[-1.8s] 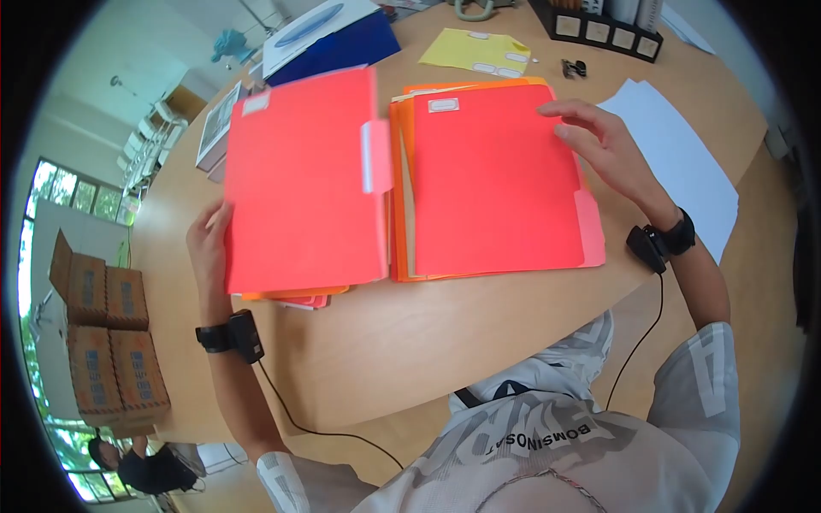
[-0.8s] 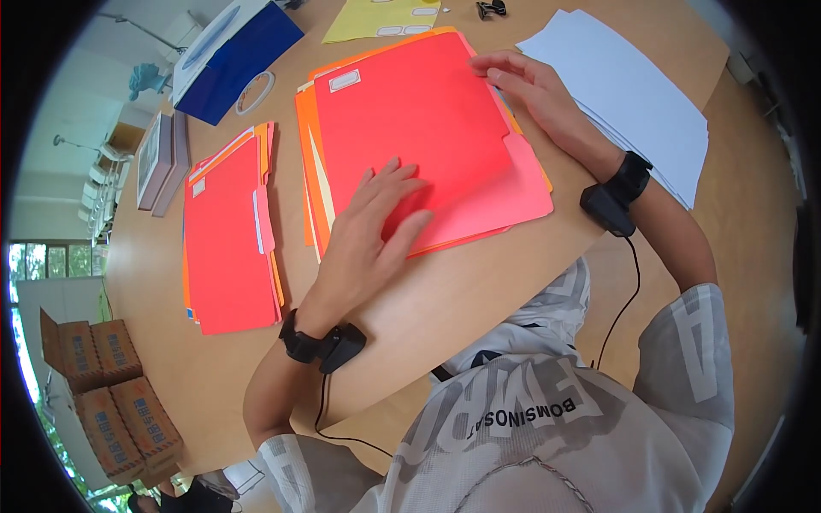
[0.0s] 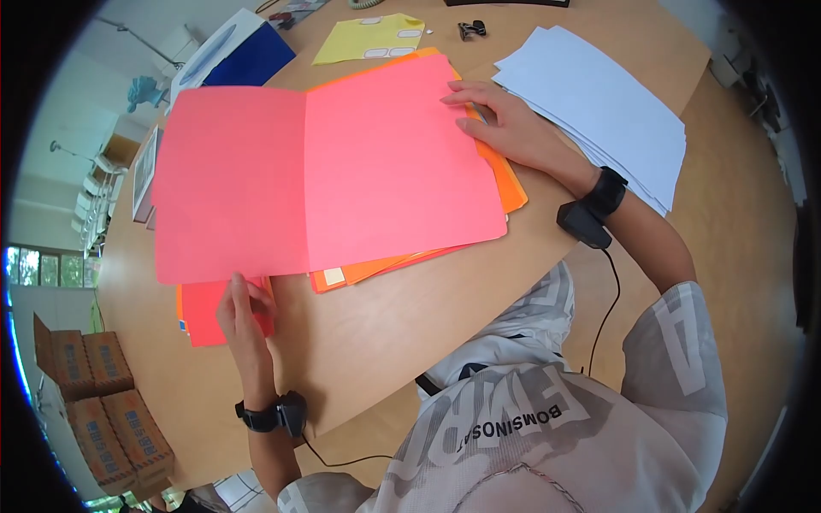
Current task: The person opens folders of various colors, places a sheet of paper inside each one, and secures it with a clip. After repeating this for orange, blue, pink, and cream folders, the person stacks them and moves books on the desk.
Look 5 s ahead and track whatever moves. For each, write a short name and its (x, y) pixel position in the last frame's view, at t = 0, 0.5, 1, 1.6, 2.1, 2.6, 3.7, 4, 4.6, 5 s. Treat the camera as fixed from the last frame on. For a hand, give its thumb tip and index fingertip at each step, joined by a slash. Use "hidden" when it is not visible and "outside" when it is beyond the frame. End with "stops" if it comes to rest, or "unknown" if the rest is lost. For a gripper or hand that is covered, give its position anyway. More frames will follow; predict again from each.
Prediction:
red folder with white label: (327, 177) (351, 173) (296, 186) stops
white sheet of paper: (605, 105) (605, 102) (573, 88) (367, 168) (404, 156) (381, 164) (372, 164) stops
left hand: (238, 274)/(250, 300) (320, 245)/(314, 240) (336, 248)/(331, 236) (328, 239)/(317, 210) (358, 248)/(336, 205) (355, 245)/(332, 205) (357, 248)/(324, 211) stops
right hand: (467, 121)/(451, 101) (547, 105)/(551, 97) (543, 51)/(563, 58) (314, 157)/(354, 165) (391, 176)/(403, 128) (378, 204)/(352, 168) (366, 192)/(355, 152) (363, 195)/(354, 155) (359, 191)/(355, 151) (450, 19)/(473, 17)

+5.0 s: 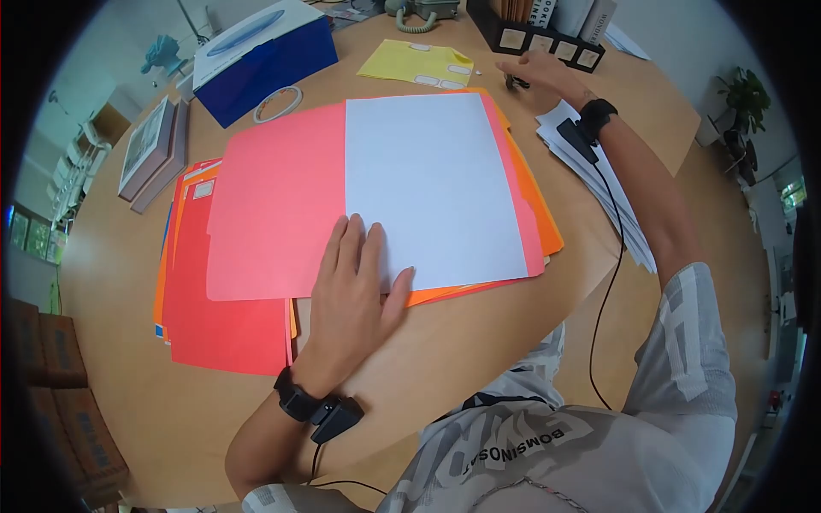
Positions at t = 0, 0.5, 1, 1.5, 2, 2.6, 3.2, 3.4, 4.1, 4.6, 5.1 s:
red folder with white label: (333, 190) (333, 190) (333, 190) (333, 190) (333, 190) (333, 190) (322, 204) (324, 201) (428, 191) stops
small black and metal clip: (516, 81) (414, 60) (357, 85) (360, 88) (485, 73) (506, 83) stops
left hand: (399, 271)/(372, 228) (398, 273)/(370, 229) (402, 275)/(370, 232) (401, 275)/(370, 232) (401, 273)/(375, 229) (374, 284)/(354, 231) (290, 291)/(301, 269) (310, 291)/(325, 273) (350, 236)/(325, 243) (371, 249)/(369, 213) (371, 251)/(368, 216)
right hand: (503, 66)/(520, 69) (409, 54)/(404, 62) (353, 86)/(362, 82) (358, 87)/(366, 82) (477, 70)/(495, 75) (447, 198)/(426, 162) (447, 195)/(424, 160) (446, 192)/(423, 158) (528, 185)/(505, 163) (453, 93)/(444, 78) (399, 107)/(394, 96)

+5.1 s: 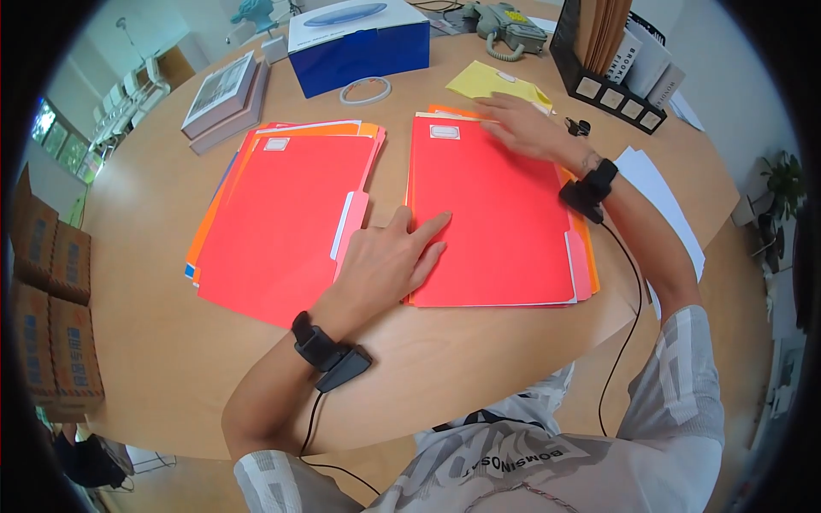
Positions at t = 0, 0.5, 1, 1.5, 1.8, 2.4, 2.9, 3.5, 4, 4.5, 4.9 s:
red folder with white label: (490, 212) (486, 215) (468, 219) (285, 216) (261, 273) stops
orange folder with white label: hidden hidden (516, 217) (516, 217) (516, 217) (511, 208) (435, 205) (417, 196) (432, 200) stops
left hand: (438, 247)/(442, 215) (436, 241)/(405, 208) (383, 197)/(374, 207) (236, 213)/(229, 213) (501, 279)/(501, 227) (523, 280)/(517, 241) (389, 212)/(397, 228) (418, 265)/(404, 284) (429, 253)/(431, 225) stops
right hand: (485, 126)/(480, 114) (534, 199)/(519, 166) (565, 197)/(545, 167) (581, 144)/(560, 144) (584, 145)/(562, 146) (586, 141)/(565, 146) (555, 155)/(550, 158) (548, 168)/(543, 172) (632, 199)/(635, 195) (629, 215)/(632, 212) (637, 204)/(639, 212)

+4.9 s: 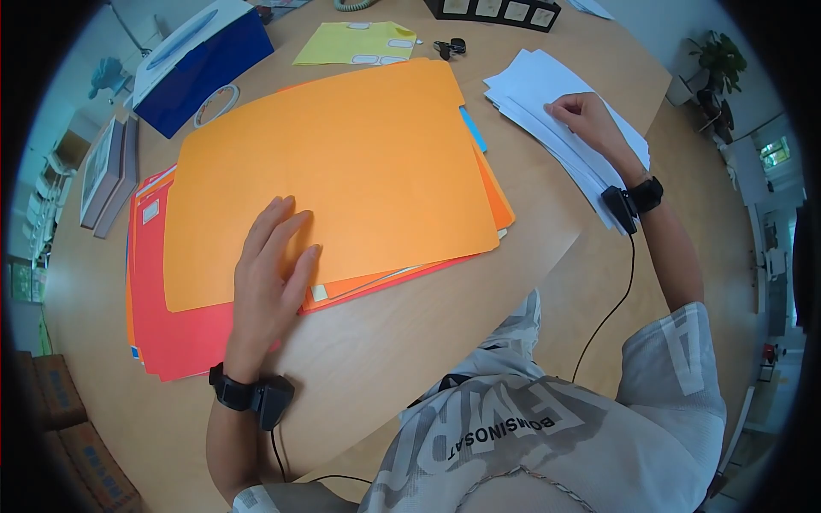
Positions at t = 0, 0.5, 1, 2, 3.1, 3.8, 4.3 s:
small black and metal clip: (449, 49) (449, 49) (449, 49) (449, 49) (380, 28) (322, 64) (447, 48)
white sheet of paper: (571, 122) (452, 134) (347, 197) (372, 169) stops
left hand: (306, 250)/(302, 220) (307, 249)/(299, 218) (298, 244)/(296, 220) (328, 259)/(301, 214) unknown
right hand: (546, 107)/(553, 115) (418, 76)/(452, 87) (313, 194)/(336, 192) (328, 163)/(323, 119) (383, 21)/(382, 28) (313, 65)/(325, 57) (437, 38)/(449, 43)

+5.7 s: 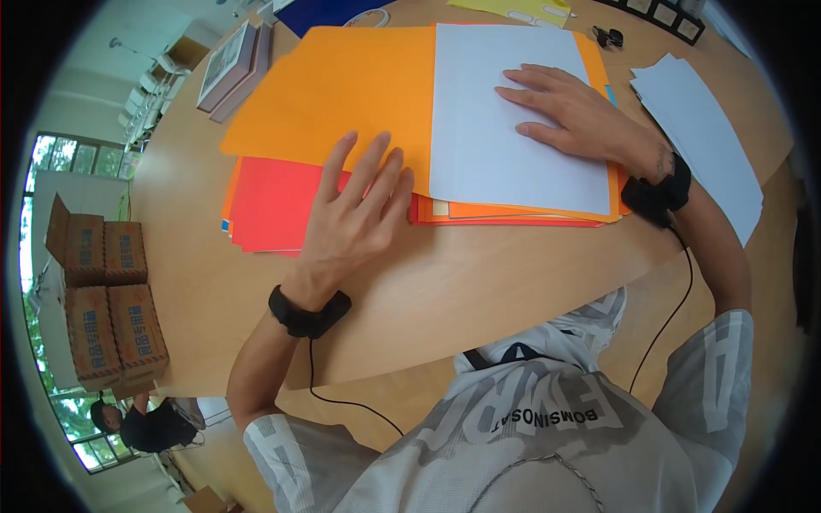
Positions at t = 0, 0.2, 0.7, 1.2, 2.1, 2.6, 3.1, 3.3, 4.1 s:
orange folder with white label: (414, 113) (412, 90) (522, 114) (527, 122) (520, 120) (487, 141) (308, 140) (300, 162) (259, 209)
left hand: (388, 190)/(395, 172) (434, 203)/(443, 188) (423, 166)/(409, 144) (464, 203)/(468, 157) (459, 193)/(453, 148) (420, 157)/(399, 161) (226, 163)/(232, 158) (238, 182)/(230, 176) (520, 181)/(514, 155)
right hand: (524, 126)/(506, 90) (523, 127)/(504, 90) (632, 104)/(618, 88) (570, 38)/(564, 27) (527, 71)/(516, 44) (538, 170)/(519, 128) (616, 43)/(589, 53) (626, 51)/(596, 57) (635, 49)/(611, 45)

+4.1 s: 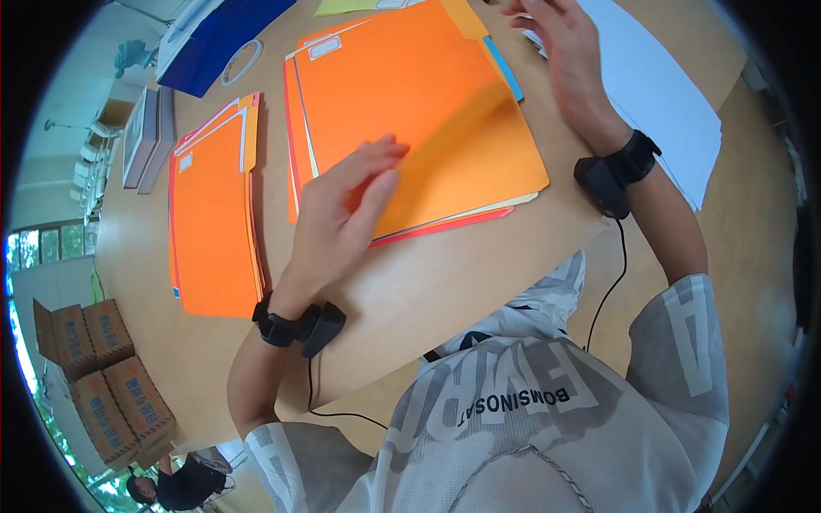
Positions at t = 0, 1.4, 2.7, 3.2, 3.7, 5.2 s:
orange folder with white label: (404, 113) (343, 137) (307, 145) stops
white sheet of paper: (648, 90) (627, 78) (378, 125) stops
left hand: (396, 193)/(388, 163) (277, 187)/(282, 203) (292, 195)/(291, 194) (312, 212)/(303, 178) (317, 216)/(312, 183) (314, 217)/(309, 186)
right hand: outside (599, 62)/(608, 55) (357, 118)/(343, 79) (344, 146)/(330, 99) (371, 79)/(360, 54) outside

